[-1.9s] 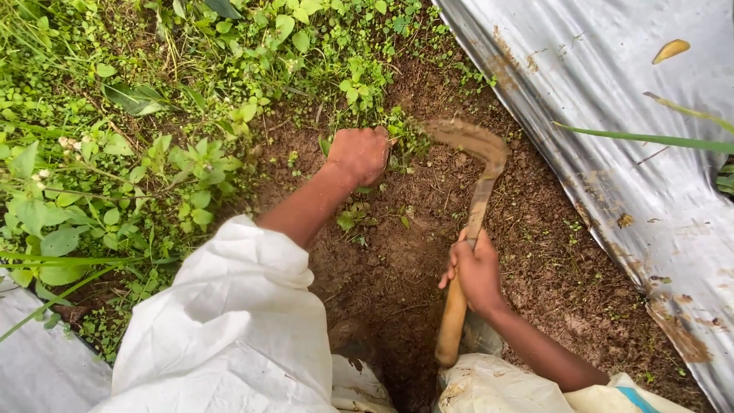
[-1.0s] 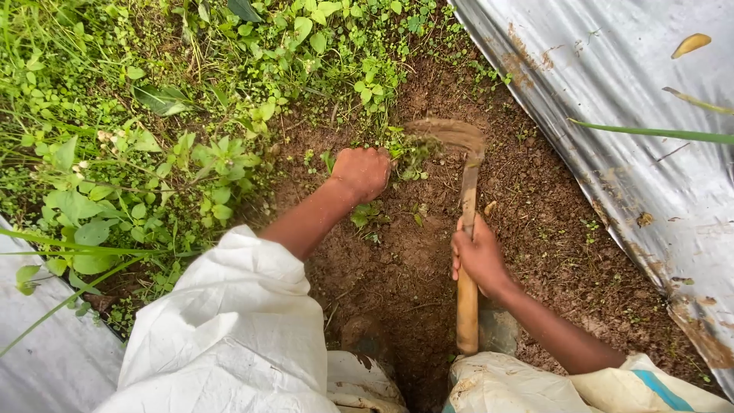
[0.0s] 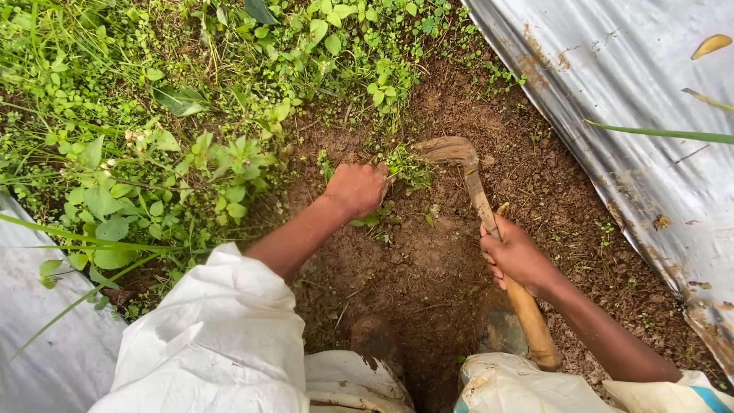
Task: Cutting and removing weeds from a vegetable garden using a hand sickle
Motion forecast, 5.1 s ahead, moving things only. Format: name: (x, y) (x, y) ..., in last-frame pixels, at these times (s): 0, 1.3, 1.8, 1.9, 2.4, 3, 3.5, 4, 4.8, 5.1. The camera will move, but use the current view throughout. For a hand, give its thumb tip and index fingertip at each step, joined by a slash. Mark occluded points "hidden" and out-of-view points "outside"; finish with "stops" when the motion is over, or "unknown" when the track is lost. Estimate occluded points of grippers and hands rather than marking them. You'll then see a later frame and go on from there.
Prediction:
hand sickle with wooden handle: (483, 210) (497, 181) (525, 130) (531, 123) (515, 92) (486, 121) (492, 130) (490, 141) (494, 124) (516, 125)
bunch of small green weeds: (400, 169) (372, 198) (385, 195) stops
left hand: (381, 188)/(375, 179) (419, 193)/(394, 173) (425, 132)/(432, 90) (417, 118)/(412, 66) (388, 100)/(381, 82) (389, 102)/(382, 94) (386, 104)/(380, 99) (385, 111)/(380, 103) (388, 118)/(383, 118) (393, 127)/(390, 122)
right hand: (487, 245)/(482, 221) (506, 218)/(504, 190) (522, 175)/(522, 151) (525, 164)/(523, 141) (493, 139)/(496, 116) (484, 157)/(485, 132) (490, 168)/(489, 147) (488, 176)/(486, 160) (478, 167)/(477, 151) (500, 168)/(499, 152)

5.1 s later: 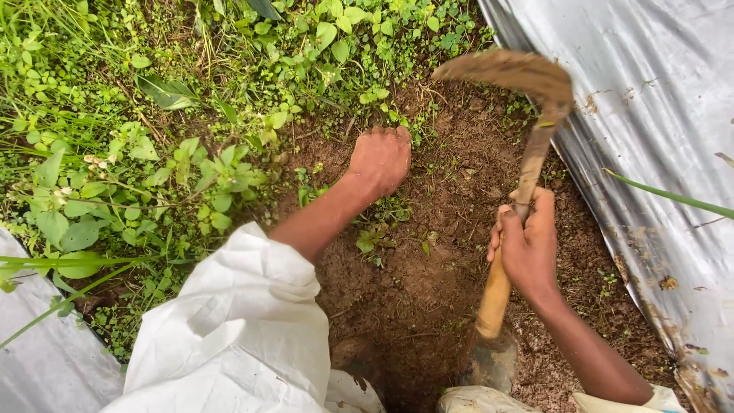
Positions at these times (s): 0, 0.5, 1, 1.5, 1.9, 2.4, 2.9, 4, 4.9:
hand sickle with wooden handle: (531, 170) (530, 176) (533, 179) (519, 189) (490, 227) (514, 210) (512, 196) (490, 164) (486, 183)
left hand: (397, 151)/(394, 143) (393, 151)/(390, 145) (392, 169)/(389, 163) (388, 175)/(384, 168) (396, 179)/(400, 153) (426, 218)/(397, 194) (428, 134)/(409, 94) (376, 132)/(374, 118) (380, 149)/(370, 149)
right hand: (508, 213)/(509, 196) (507, 221)/(511, 202) (507, 223)/(512, 202) (495, 230)/(498, 211) (487, 264)/(487, 241) (511, 246)/(513, 218) (508, 231)/(514, 197) (488, 203)/(492, 169) (485, 215)/(486, 187)

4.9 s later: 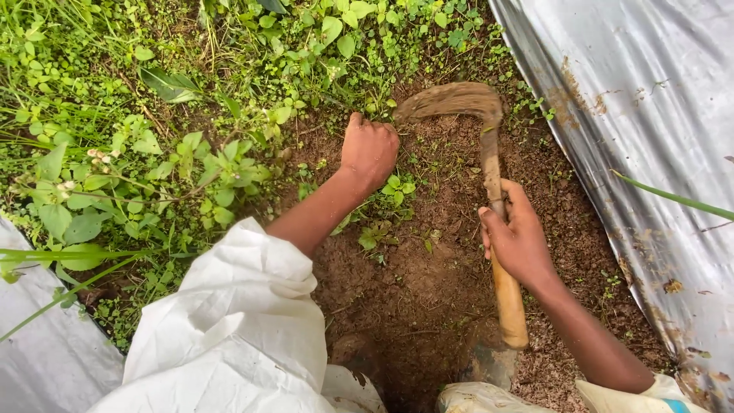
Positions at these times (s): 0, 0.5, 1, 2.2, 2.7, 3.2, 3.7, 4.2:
hand sickle with wooden handle: (492, 181) (494, 193) (499, 200) (483, 211) (483, 241) (552, 213) (581, 212) (615, 188)
left hand: (385, 145)/(375, 145) (383, 147)/(383, 139) (381, 152)/(382, 145) (386, 172)/(381, 171) (415, 186)/(408, 149) (413, 204)/(404, 183) (440, 175)/(464, 154) (426, 156)/(446, 139)
right hand: (490, 214)/(491, 186) (487, 222)/(487, 196) (493, 232)/(494, 204) (475, 235)/(471, 215) (485, 270)/(489, 238) (536, 252)/(543, 222) (561, 251)/(570, 228) (573, 238)/(585, 219)

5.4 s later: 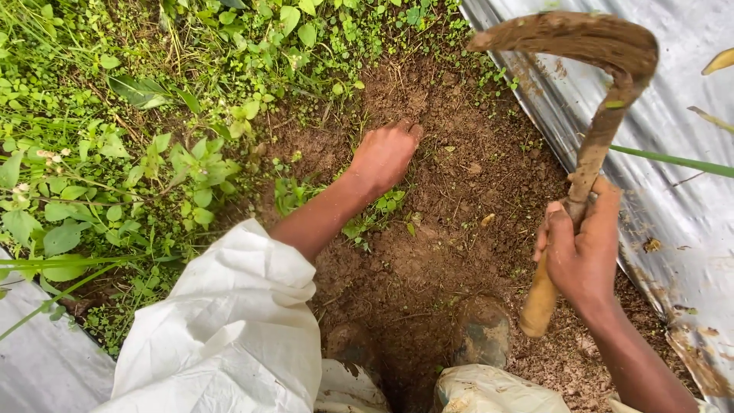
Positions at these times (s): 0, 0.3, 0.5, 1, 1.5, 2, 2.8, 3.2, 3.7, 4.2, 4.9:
hand sickle with wooden handle: (591, 158) (546, 185) (546, 186) (539, 198) (510, 215) (489, 236) (481, 235) (487, 229) (454, 256) (507, 236) (464, 254)
left hand: (387, 145)/(403, 140) (386, 146)/(409, 137) (382, 147)/(414, 130) (375, 156)/(392, 156) (363, 159)/(374, 154) (382, 178)/(373, 167) (375, 180)/(368, 164) (373, 184)/(368, 167) (397, 220)/(397, 183) (397, 219)/(383, 190) (399, 223)/(396, 181)
right hand: (557, 203)/(565, 189) (534, 226)/(540, 198) (531, 227)/(536, 214) (534, 231)/(539, 202) (498, 248)/(501, 221) (477, 260)/(482, 234) (469, 257)/(471, 236) (472, 257)/(476, 234) (447, 291)/(451, 268) (481, 262)/(490, 236) (456, 276)/(457, 254)

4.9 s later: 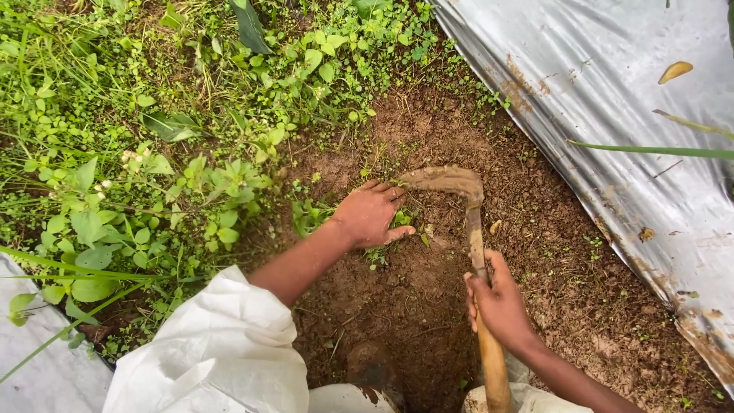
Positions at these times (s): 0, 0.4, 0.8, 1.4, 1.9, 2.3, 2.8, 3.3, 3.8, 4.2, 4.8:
hand sickle with wooden handle: (477, 255) (499, 208) (492, 198) (493, 176) (490, 176) (480, 183) (472, 191) (479, 185) (485, 210) (495, 233) (508, 217)
left hand: (415, 231)/(407, 196) (417, 202)/(406, 185) (375, 163)/(389, 152) (383, 171)/(386, 165) (380, 168)/(380, 163) (376, 162)/(381, 152) (378, 163)/(384, 155) (368, 170)/(390, 157) (379, 176)/(392, 171) (412, 206)/(408, 194) (412, 221)/(392, 218)
right hand: (473, 276)/(470, 256) (494, 231)/(493, 206) (493, 225)/(494, 194) (495, 209)/(491, 183) (492, 207)/(487, 182) (477, 207)/(474, 192) (476, 215)/(469, 195) (478, 209)/(476, 194) (485, 230)/(478, 215) (505, 257)/(495, 226) (518, 243)/(508, 214)

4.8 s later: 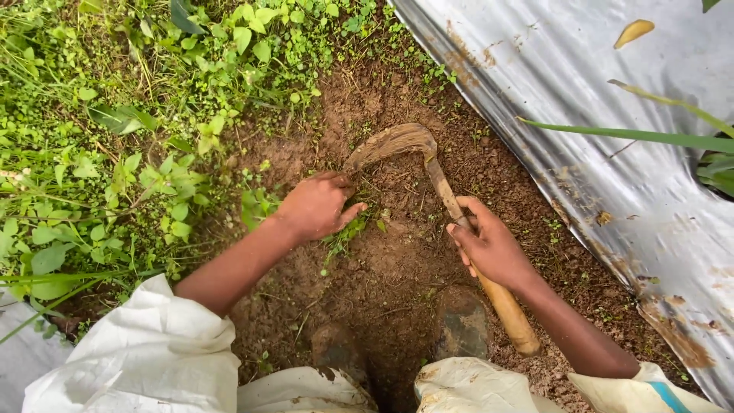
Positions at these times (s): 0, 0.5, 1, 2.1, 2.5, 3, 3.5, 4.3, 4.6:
hand sickle with wooden handle: (451, 204) (466, 192) (478, 192) (531, 152) (449, 37) (461, 98) (460, 106) (429, 121) (453, 103)
bunch of small green weeds: (341, 226) (341, 219) (326, 207) stops
left hand: (357, 209)/(342, 204) (364, 199)/(334, 203) (365, 104)/(343, 75) (359, 40)/(366, 19) (344, 43)/(362, 19) (349, 36)/(363, 27) (344, 39)/(362, 25) (338, 56)/(349, 54) (360, 103)/(366, 98)
right hand: (459, 232)/(453, 200) (471, 221)/(470, 186) (486, 221)/(486, 185) (524, 195)/(533, 148) (435, 73)/(435, 58) (427, 136)/(433, 124) (417, 147)/(425, 135) (413, 155)/(421, 133) (429, 148)/(436, 123)

